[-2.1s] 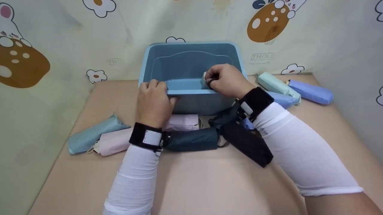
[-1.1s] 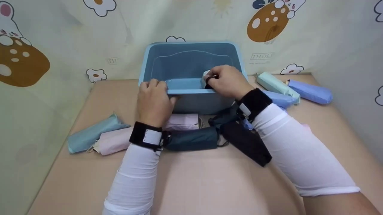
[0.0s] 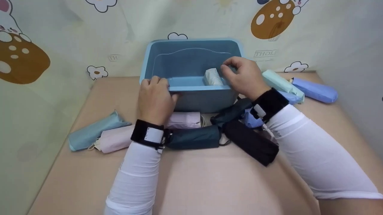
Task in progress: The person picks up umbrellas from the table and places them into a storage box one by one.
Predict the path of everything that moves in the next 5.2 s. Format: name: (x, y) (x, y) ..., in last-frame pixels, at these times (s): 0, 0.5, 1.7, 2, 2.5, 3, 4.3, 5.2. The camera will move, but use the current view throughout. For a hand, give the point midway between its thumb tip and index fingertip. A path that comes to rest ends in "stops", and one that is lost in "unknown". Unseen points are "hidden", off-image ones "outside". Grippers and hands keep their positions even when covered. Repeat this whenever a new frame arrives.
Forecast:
periwinkle folded umbrella with beige strap: (315, 90) (315, 90) (309, 88) (308, 87) (309, 88) hidden (220, 56) (220, 70)
right hand: (220, 68) (268, 61) (313, 92) (316, 96) (318, 101) unknown

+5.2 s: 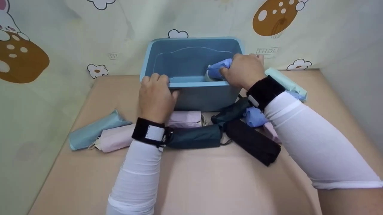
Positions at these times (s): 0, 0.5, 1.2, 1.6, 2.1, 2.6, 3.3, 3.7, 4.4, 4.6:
periwinkle folded umbrella with beige strap: (221, 68) (220, 70) (215, 73) (209, 75) (207, 80) stops
right hand: (225, 71) (223, 74) (223, 69) (223, 67) (223, 68) (225, 67) (242, 71) (246, 77) (255, 120) (258, 124)

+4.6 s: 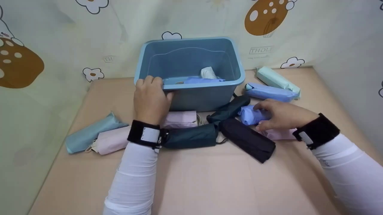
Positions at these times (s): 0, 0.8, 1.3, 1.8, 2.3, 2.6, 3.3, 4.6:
pink folded umbrella: (280, 134) (280, 134) (280, 134) (280, 134) (268, 125) (268, 126) (267, 127) (275, 122)
right hand: (253, 122) (253, 128) (253, 128) (255, 130) (259, 132) (261, 132) (266, 131) (268, 108)

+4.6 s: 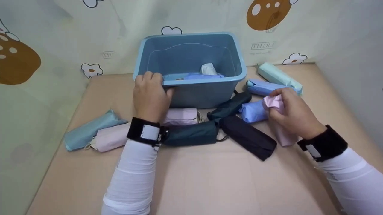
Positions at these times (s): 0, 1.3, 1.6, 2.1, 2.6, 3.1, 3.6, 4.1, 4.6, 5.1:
pink folded umbrella: (279, 121) (263, 92) (256, 97) (249, 88) (245, 85) (250, 86) (251, 86) (253, 90) (255, 92) (257, 87)
right hand: (270, 105) (269, 81) (259, 84) (250, 76) (246, 70) (252, 75) (255, 79) (260, 84) (260, 90) (262, 92)

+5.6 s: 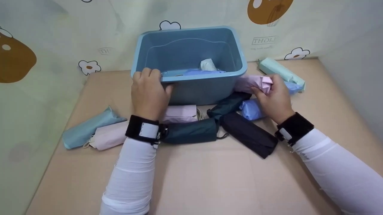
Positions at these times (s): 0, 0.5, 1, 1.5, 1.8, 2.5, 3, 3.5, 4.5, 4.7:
pink folded umbrella: (252, 84) (251, 82) (245, 85) (243, 88) (242, 89) (235, 93) (235, 90) (235, 87) (246, 77) (251, 71)
right hand: (256, 86) (255, 83) (248, 88) (242, 91) (240, 92) (238, 96) (236, 89) (239, 86) (245, 81) (255, 73)

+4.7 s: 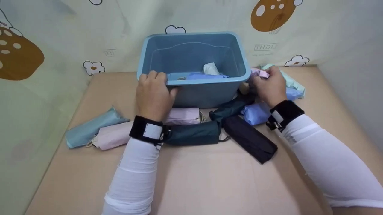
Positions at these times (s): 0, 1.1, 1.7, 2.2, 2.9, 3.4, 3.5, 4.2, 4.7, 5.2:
pink folded umbrella: (257, 73) hidden (207, 69) stops
light blue folded umbrella: (292, 93) hidden (268, 89) (271, 76) (210, 62) (207, 61) (205, 62) (183, 77) stops
mint green folded umbrella: (289, 81) (289, 81) (289, 81) (289, 81) (289, 81) (289, 81) (289, 81) (289, 81) (289, 81) (276, 75)

